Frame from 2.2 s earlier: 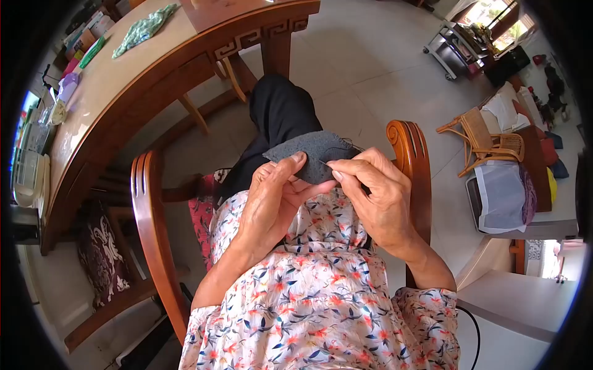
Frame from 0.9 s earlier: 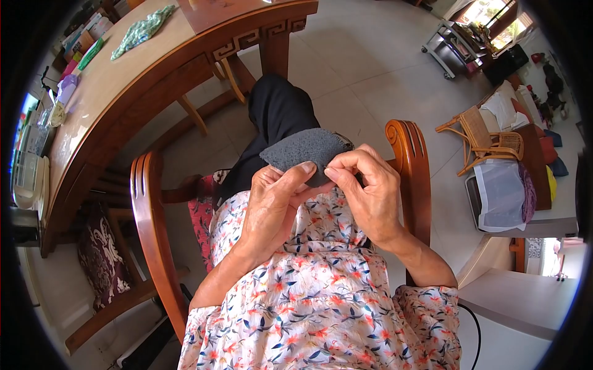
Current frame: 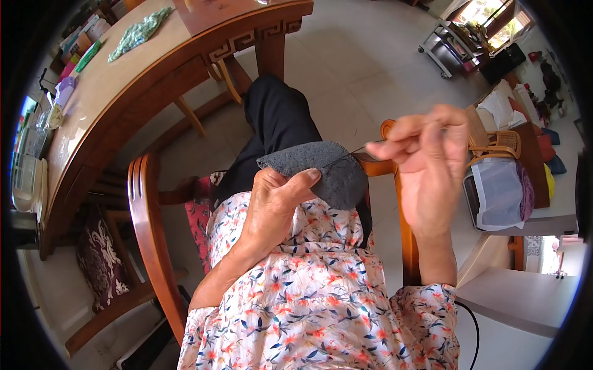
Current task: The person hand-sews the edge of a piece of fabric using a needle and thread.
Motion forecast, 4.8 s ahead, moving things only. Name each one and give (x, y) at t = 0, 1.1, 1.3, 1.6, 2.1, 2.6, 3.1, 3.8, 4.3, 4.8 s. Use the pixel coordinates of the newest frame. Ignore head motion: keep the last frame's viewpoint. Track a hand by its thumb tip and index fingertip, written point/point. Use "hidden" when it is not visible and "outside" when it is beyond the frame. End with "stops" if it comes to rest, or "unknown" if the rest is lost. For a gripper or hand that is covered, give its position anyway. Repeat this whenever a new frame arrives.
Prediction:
dark gray fabric insole: (320, 166) (303, 154) (304, 154) (302, 154) (301, 152) (298, 153) (284, 155) (326, 180) (315, 194) (296, 149)
sewing needle with dark thread: (438, 129) (321, 164) (321, 164) (322, 164) (319, 167) (317, 174) (313, 171) (490, 131) hidden hidden
left hand: (310, 177)/(314, 190) (302, 172)/(310, 177) (301, 171)/(310, 177) (303, 168)/(314, 177) (297, 168)/(305, 186) (309, 176)/(317, 177) (308, 178)/(307, 162) (310, 184)/(292, 191) (331, 180)/(322, 187) (194, 156)/(290, 127)
right hand: (438, 125)/(427, 111) (335, 173)/(332, 162) (336, 172)/(332, 162) (335, 173)/(333, 163) (332, 170)/(330, 164) (321, 178)/(329, 169) (328, 173)/(318, 165) (489, 140)/(479, 120) (337, 180)/(329, 135) (333, 158)/(350, 164)

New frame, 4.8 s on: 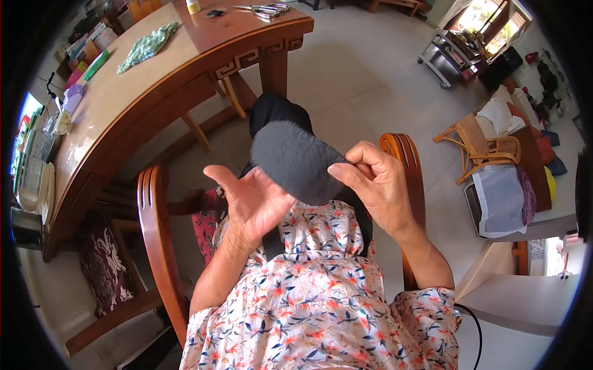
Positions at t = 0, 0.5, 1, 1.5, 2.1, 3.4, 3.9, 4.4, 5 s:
dark gray fabric insole: (298, 164) (300, 168) (305, 171) (303, 172) (302, 170) (300, 169) (289, 162) (315, 176) (307, 173)
sewing needle with dark thread: hidden hidden (348, 163) (320, 180) (319, 179) (319, 188) (312, 181) (492, 191) (471, 156)
left hand: (204, 169)/(293, 143) (303, 176)/(305, 180) (300, 178)/(301, 185) (297, 177)/(303, 181) (299, 179)/(306, 179) (310, 188)/(312, 193) (307, 186)/(302, 202) (305, 179)/(310, 177) (301, 180)/(298, 180)
right hand: (332, 171)/(349, 176) (334, 169)/(347, 173) (355, 162)/(351, 153) (332, 186)/(331, 178) (331, 183)/(330, 177) (318, 190)/(327, 183) (326, 184)/(324, 178) (499, 197)/(503, 176) (512, 179)/(513, 170)

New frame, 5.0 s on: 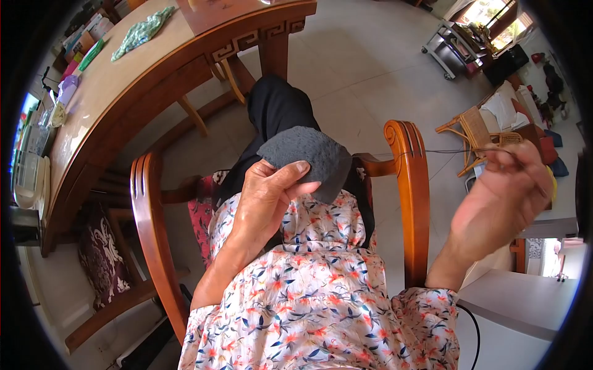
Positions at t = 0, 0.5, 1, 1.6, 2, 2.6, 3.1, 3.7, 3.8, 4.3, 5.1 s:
dark gray fabric insole: (309, 159) (299, 148) (298, 149) (296, 149) (293, 146) (291, 147) (286, 142) (308, 153) (307, 152) (294, 146) (290, 147)
sewing needle with dark thread: (488, 150) (317, 165) (315, 163) (316, 164) (313, 166) (314, 170) (310, 167) (510, 191) (467, 182) (314, 163) (314, 162)
left hand: (302, 166)/(299, 166) (288, 155)/(279, 179) (288, 155)/(283, 180) (292, 157)/(281, 175) (290, 159)/(281, 173) (297, 164)/(293, 173) (302, 166)/(302, 156) (302, 164)/(307, 176) (300, 161)/(305, 175) (287, 156)/(292, 177) (288, 159)/(291, 180)
right hand: (530, 179)/(531, 169) (331, 173)/(327, 163) (331, 172)/(325, 161) (327, 167)/(328, 163) (322, 169)/(326, 164) (320, 169)/(327, 163) (328, 170)/(318, 163) (499, 184)/(509, 170) (418, 150)/(411, 153) (331, 174)/(325, 162) (331, 172)/(326, 161)

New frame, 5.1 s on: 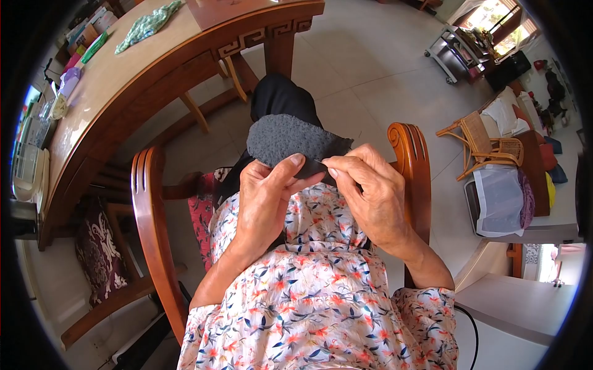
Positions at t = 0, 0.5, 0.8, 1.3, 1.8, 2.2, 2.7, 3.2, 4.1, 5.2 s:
dark gray fabric insole: (297, 145) (300, 146) (299, 144) (296, 144) (293, 144) (290, 143) (319, 157) (316, 155) (304, 142) (300, 143)
left hand: (295, 158)/(297, 179) (296, 161)/(304, 180) (294, 162)/(303, 177) (297, 165)/(306, 175) (308, 169)/(317, 180) (312, 172)/(310, 173) (309, 166)/(304, 183) (303, 162)/(307, 167) (291, 151)/(294, 154) (295, 163)/(292, 160)
right hand: (337, 172)/(333, 161) (335, 166)/(334, 162) (332, 167)/(331, 163) (328, 168)/(331, 164) (323, 168)/(331, 161) (330, 173)/(322, 162) (493, 170)/(498, 155) (444, 156)/(446, 158) (335, 173)/(331, 163) (328, 171)/(328, 166)

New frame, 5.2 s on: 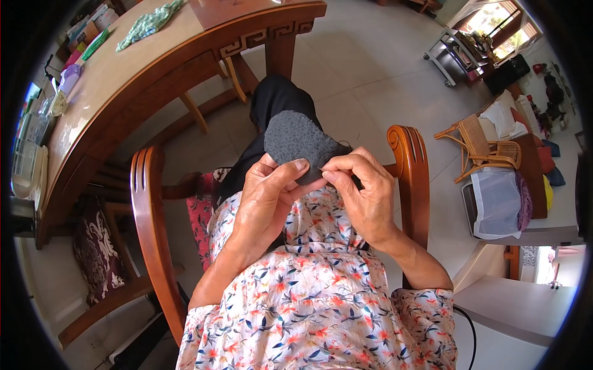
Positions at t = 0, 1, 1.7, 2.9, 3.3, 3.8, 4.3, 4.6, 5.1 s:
dark gray fabric insole: (302, 144) (299, 144) (305, 145) (302, 143) (304, 143) (306, 143) (306, 141) (315, 148) (308, 145)
sewing needle with dark thread: (321, 169) (323, 168) (348, 161) (320, 164) (320, 167) (319, 172) (320, 167) (437, 135) (341, 169)
left hand: (297, 164)/(294, 161) (312, 170)/(310, 153) (304, 161)/(297, 157) (297, 157)/(296, 153) (301, 160)/(291, 157) (307, 172)/(301, 161) (314, 167)/(311, 146) (310, 167)/(299, 161) (303, 154)/(301, 149)
right hand: (329, 172)/(330, 167) (335, 167)/(330, 153) (362, 163)/(360, 158) (335, 175)/(331, 163) (334, 174)/(331, 166) (325, 173)/(334, 168) (332, 164)/(328, 157) (437, 137)/(431, 124) (353, 167)/(353, 164)

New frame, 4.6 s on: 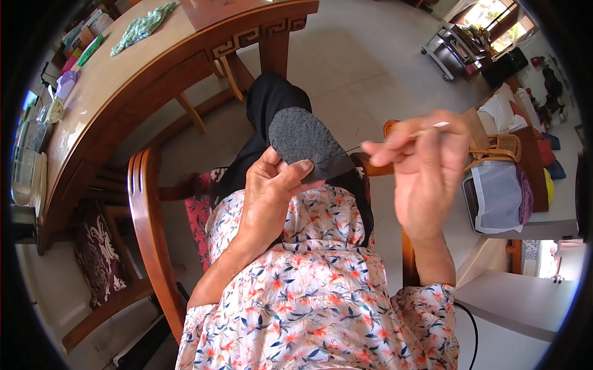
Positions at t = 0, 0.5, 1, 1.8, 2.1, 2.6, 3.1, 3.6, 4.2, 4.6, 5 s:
dark gray fabric insole: (309, 145) (301, 142) (294, 140) (295, 139) (297, 140) (298, 142) (306, 141) (325, 164) (340, 156) (329, 134) (323, 127)
sewing needle with dark thread: (432, 129) (334, 166) (312, 163) (312, 163) (312, 167) (311, 170) (321, 166) (499, 126) hidden hidden hidden
left hand: (304, 164)/(292, 159) (296, 152)/(294, 147) (288, 155)/(291, 146) (290, 158)/(290, 152) (290, 158)/(292, 152) (299, 166)/(301, 152) (307, 165)/(302, 171) (306, 160)/(315, 148) (314, 140)/(304, 149) (193, 158)/(271, 121) (293, 133)/(303, 118)
right hand: (432, 130)/(425, 117) (347, 164)/(347, 161) (328, 172)/(323, 162) (328, 170)/(324, 163) (325, 172)/(323, 165) (317, 172)/(328, 162) (334, 155)/(334, 147) (494, 134)/(489, 111) (359, 130)/(352, 124) (398, 111)/(382, 106) (368, 127)/(358, 120)

